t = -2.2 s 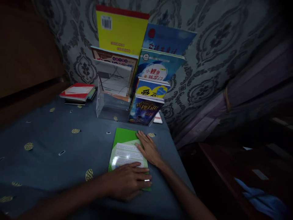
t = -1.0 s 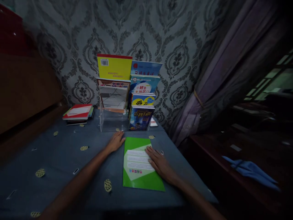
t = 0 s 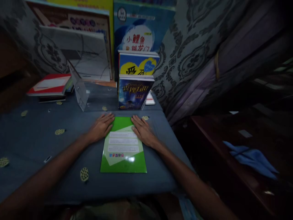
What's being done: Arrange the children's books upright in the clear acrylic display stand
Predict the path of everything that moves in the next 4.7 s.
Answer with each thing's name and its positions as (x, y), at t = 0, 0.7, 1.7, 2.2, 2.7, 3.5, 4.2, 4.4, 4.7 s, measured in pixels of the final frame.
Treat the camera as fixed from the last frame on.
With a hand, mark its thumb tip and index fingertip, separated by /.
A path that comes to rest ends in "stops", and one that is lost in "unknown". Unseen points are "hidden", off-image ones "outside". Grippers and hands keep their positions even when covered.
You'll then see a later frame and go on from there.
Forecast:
green children's picture book: (124, 142) (123, 143) (122, 145) (120, 144) (117, 134) (118, 135) stops
left hand: (113, 126)/(116, 119) (120, 145)/(124, 129) (119, 145)/(124, 129) (130, 137)/(133, 129) (137, 150)/(137, 133) (138, 149)/(138, 134) (136, 147)/(134, 143) stops
right hand: (132, 128)/(130, 119) (131, 130)/(130, 121) (132, 191)/(129, 168) (78, 219)/(81, 181) (102, 196)/(94, 183) (144, 137)/(135, 131) (149, 142)/(141, 138) (148, 144)/(141, 140) (145, 146)/(140, 140)

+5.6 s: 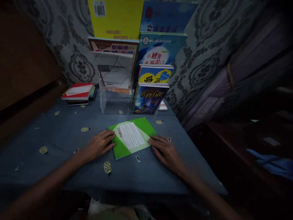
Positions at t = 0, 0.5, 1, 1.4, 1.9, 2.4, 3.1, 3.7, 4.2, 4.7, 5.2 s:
green children's picture book: (133, 136) (134, 136) (135, 136) (134, 141) (135, 151) (139, 153) (135, 140) (135, 140) (134, 138) (135, 141) (136, 140)
left hand: (115, 144)/(117, 137) (118, 158)/(120, 150) (116, 136)/(117, 136) (119, 129)/(122, 125) (124, 143)/(125, 138) (125, 147)/(125, 142) (123, 125)/(125, 122) (124, 127)/(125, 121) (127, 129)/(127, 120) (151, 155)/(153, 138) (152, 178)/(161, 156)
right hand: (154, 146)/(145, 141) (124, 157)/(116, 149) (121, 163)/(117, 152) (126, 174)/(123, 147) (139, 196)/(129, 164) (146, 173)/(134, 161) (149, 148)/(138, 141) (135, 126)/(134, 119) (142, 124)/(139, 118) (141, 122)/(139, 118) (138, 129)/(139, 120)

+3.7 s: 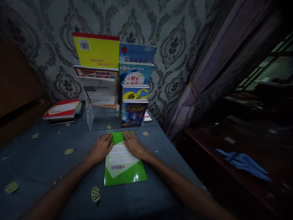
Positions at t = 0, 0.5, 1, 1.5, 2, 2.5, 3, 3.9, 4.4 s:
green children's picture book: (124, 156) (123, 154) (124, 156) (124, 155) (124, 157) (126, 188) (127, 204) (123, 157) (123, 157)
left hand: (112, 143)/(113, 136) (115, 144)/(115, 135) (139, 170)/(141, 151) (142, 196)/(148, 169) (123, 162)/(125, 151) (117, 193)/(119, 168) (98, 200)/(115, 184) (109, 149)/(108, 144) (111, 145)/(113, 137)
right hand: (122, 141)/(122, 133) (129, 138)/(126, 132) (128, 136)/(127, 131) (126, 144)/(126, 134) (133, 162)/(128, 150) outside/(136, 187) (154, 207)/(142, 198) (136, 148)/(134, 145) (118, 147)/(116, 137)

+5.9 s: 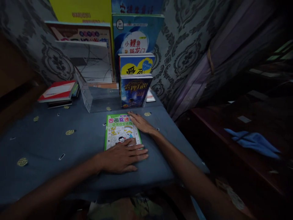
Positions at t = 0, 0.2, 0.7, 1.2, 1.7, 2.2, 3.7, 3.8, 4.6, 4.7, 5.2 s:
green children's picture book: (123, 135) (123, 136) (123, 136) (122, 136) (123, 136) (122, 137) (94, 118) (90, 112) (76, 29) (77, 32) (87, 54)
left hand: (139, 171)/(152, 158) (139, 175)/(151, 158) (116, 148)/(119, 132) (110, 139)/(111, 127) stops
right hand: (129, 117)/(126, 113) (128, 118)/(125, 114) (127, 122)/(125, 115) (111, 153)/(110, 138) (125, 121)/(125, 113) (128, 141)/(128, 129) (107, 114)/(112, 113) (105, 109)/(109, 108) (104, 39)/(103, 36) (104, 42)/(103, 40) (108, 52)/(103, 49)

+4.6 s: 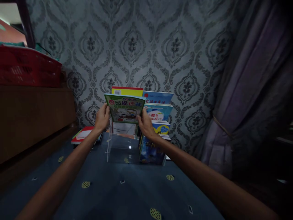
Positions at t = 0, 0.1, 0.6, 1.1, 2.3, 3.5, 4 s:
green children's picture book: (125, 111) (124, 111) (123, 119) stops
left hand: (110, 106)/(113, 107) (110, 107)/(113, 108) (110, 115)/(111, 117) (113, 116)/(115, 116) (113, 114)/(114, 117) (111, 113)/(113, 116) (102, 121)/(104, 122)
right hand: (138, 115)/(137, 114) (137, 116)/(136, 115) (137, 119)/(134, 117) (140, 116)/(137, 112) (137, 120)/(135, 113) (133, 125)/(132, 119) (131, 134)/(134, 126)

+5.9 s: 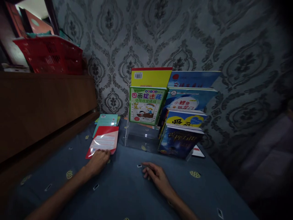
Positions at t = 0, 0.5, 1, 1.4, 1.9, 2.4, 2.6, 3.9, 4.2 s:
red children's picture book: (104, 141) (111, 174) (116, 181) (117, 177) (119, 176) (118, 181) (117, 182) (181, 212) (182, 210)
left hand: (106, 156)/(109, 156) (120, 204)/(121, 203) (103, 138)/(109, 134) (105, 136)/(114, 131) (104, 133)/(113, 128) (110, 139)/(112, 134) (114, 157)/(115, 149) (149, 170)/(151, 162) (151, 170)/(153, 167)
right hand: (144, 166)/(140, 164) (143, 168)/(139, 166) (137, 187)/(132, 176) (137, 186)/(132, 175) (138, 186)/(133, 176) (137, 186)/(132, 176) (135, 187)/(131, 177) (153, 177)/(147, 168) (164, 176)/(162, 164)

